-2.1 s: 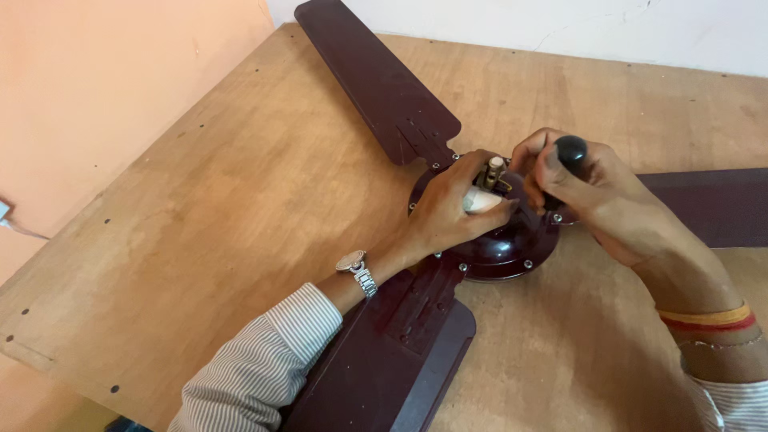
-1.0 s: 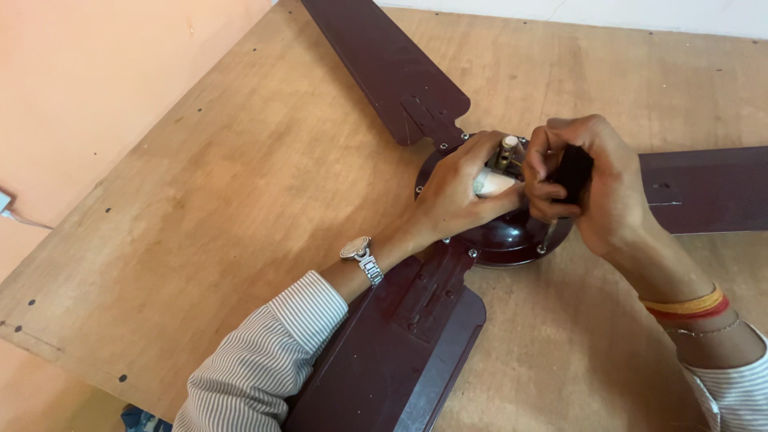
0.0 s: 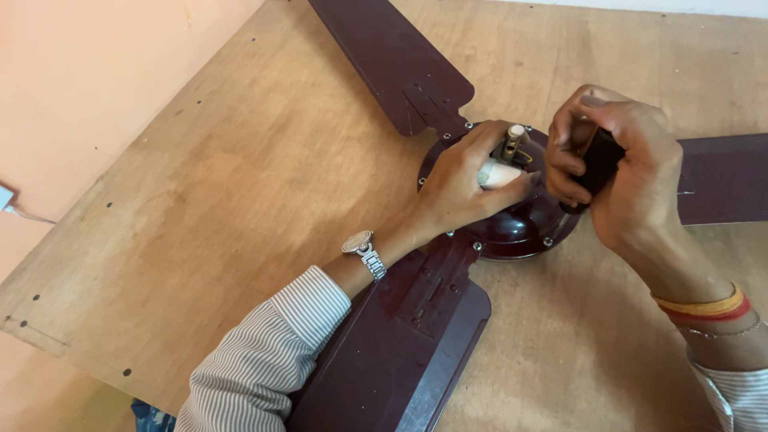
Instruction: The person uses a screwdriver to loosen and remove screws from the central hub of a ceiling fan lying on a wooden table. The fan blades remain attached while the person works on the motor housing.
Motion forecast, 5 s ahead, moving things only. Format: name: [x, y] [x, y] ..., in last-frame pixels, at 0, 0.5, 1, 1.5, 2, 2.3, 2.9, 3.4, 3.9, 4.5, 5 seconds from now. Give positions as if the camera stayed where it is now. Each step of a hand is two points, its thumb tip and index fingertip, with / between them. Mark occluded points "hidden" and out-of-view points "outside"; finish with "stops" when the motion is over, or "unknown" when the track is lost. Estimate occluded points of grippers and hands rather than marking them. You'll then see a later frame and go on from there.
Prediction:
black-handled screwdriver: [590, 178] [583, 182] [610, 198] [590, 189] [588, 198] [596, 194] [600, 201] [585, 206] [580, 216] [578, 212] [607, 182]
left hand: [529, 181]/[519, 134] [531, 181]/[523, 134] [531, 178]/[524, 135] [530, 180]/[521, 137] [530, 183]/[519, 139] [530, 182]/[521, 140] [536, 180]/[524, 132] [530, 179]/[521, 132] [535, 192]/[525, 140] [539, 196]/[528, 141] [513, 141]/[571, 81]
right hand: [602, 103]/[571, 145] [583, 115]/[565, 132] [596, 152]/[636, 182] [570, 180]/[595, 159] [597, 188]/[590, 182] [597, 175]/[600, 159] [597, 167]/[609, 164] [583, 194]/[577, 174] [590, 206]/[577, 198] [648, 249]/[575, 247] [576, 210]/[587, 113]

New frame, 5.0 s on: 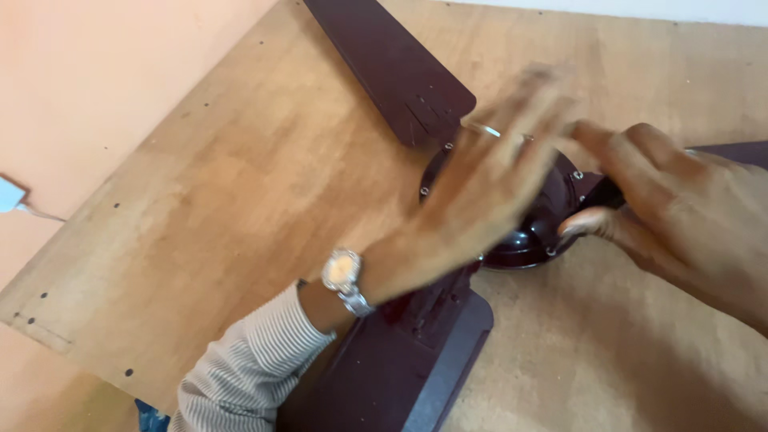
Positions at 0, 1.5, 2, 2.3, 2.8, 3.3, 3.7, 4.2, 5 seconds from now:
black-handled screwdriver: [601, 199] [594, 199] [584, 201] stops
left hand: [509, 156]/[565, 99] [569, 230]/[586, 199] [571, 234]/[591, 210] [581, 239]/[584, 203] [581, 246]/[588, 205] [582, 232]/[592, 194] [582, 239]/[588, 197] [584, 241]/[585, 204] [583, 243]/[588, 210]
right hand: [571, 227]/[582, 130] [593, 218]/[589, 158] [591, 214]/[583, 170] [602, 182]/[605, 155] [606, 185]/[610, 159] [599, 195]/[604, 154] [605, 192]/[612, 155] [591, 199]/[598, 155] [595, 211]/[601, 162]

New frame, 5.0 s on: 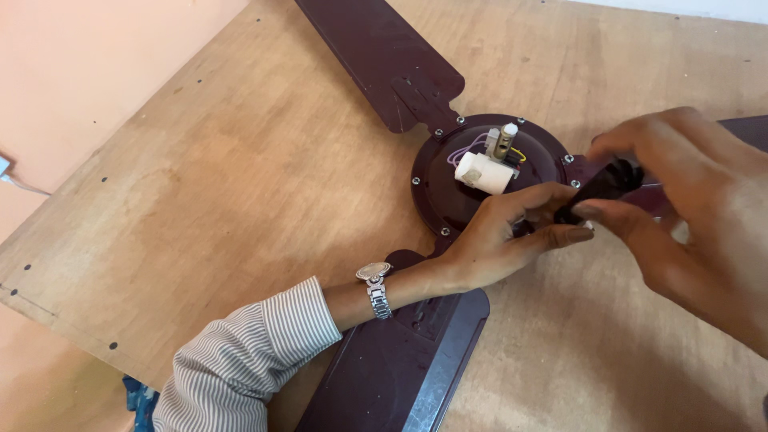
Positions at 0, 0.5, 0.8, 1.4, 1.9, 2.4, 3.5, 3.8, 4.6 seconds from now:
left hand: [580, 237]/[586, 204] [580, 236]/[583, 205] [580, 240]/[584, 199] [579, 241]/[581, 202] [579, 244]/[580, 211] [576, 241]/[573, 217] [572, 238]/[576, 199] [567, 232]/[574, 201] [574, 239]/[572, 210]
right hand: [595, 205]/[604, 155] [601, 204]/[605, 160] [625, 203]/[602, 180] [628, 199]/[585, 181] [612, 213]/[586, 178] [582, 206]/[596, 142] [593, 193]/[605, 153] [585, 213]/[591, 142] [595, 193]/[574, 156]

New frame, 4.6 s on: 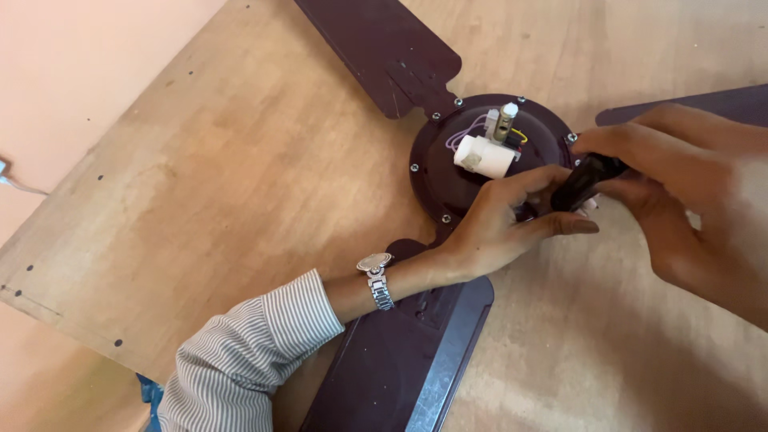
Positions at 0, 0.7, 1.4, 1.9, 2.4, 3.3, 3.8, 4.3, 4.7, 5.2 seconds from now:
right hand: [603, 179]/[582, 141] [594, 183]/[605, 145] [618, 172]/[584, 147] [611, 177]/[596, 156] [608, 181]/[586, 143] [620, 175]/[599, 154] [621, 176]/[598, 151] [605, 178]/[580, 161] [601, 177]/[581, 156] [617, 170]/[593, 148]

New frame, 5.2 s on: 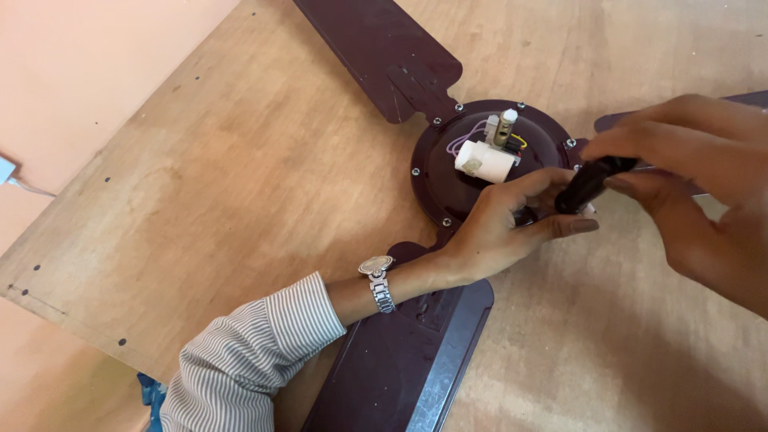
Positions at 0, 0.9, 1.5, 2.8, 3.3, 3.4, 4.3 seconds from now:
right hand: [617, 170]/[592, 148] [606, 180]/[592, 142] [597, 187]/[607, 147] [611, 178]/[628, 134] [611, 162]/[609, 135] [630, 170]/[603, 155] [615, 177]/[605, 137]

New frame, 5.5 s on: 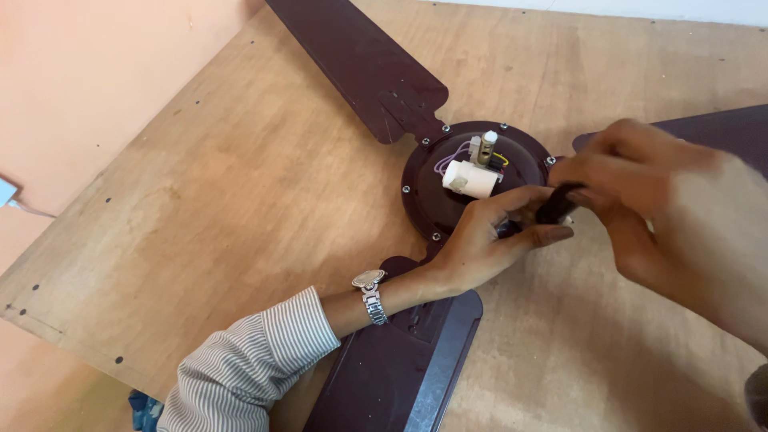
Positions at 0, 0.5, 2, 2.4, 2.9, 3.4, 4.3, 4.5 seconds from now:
right hand: [583, 199]/[560, 173] [599, 191]/[569, 188] [569, 191]/[584, 148] [579, 215]/[569, 171] [562, 214]/[577, 148] [553, 213]/[570, 172] [559, 208]/[571, 171] [564, 207]/[576, 166]

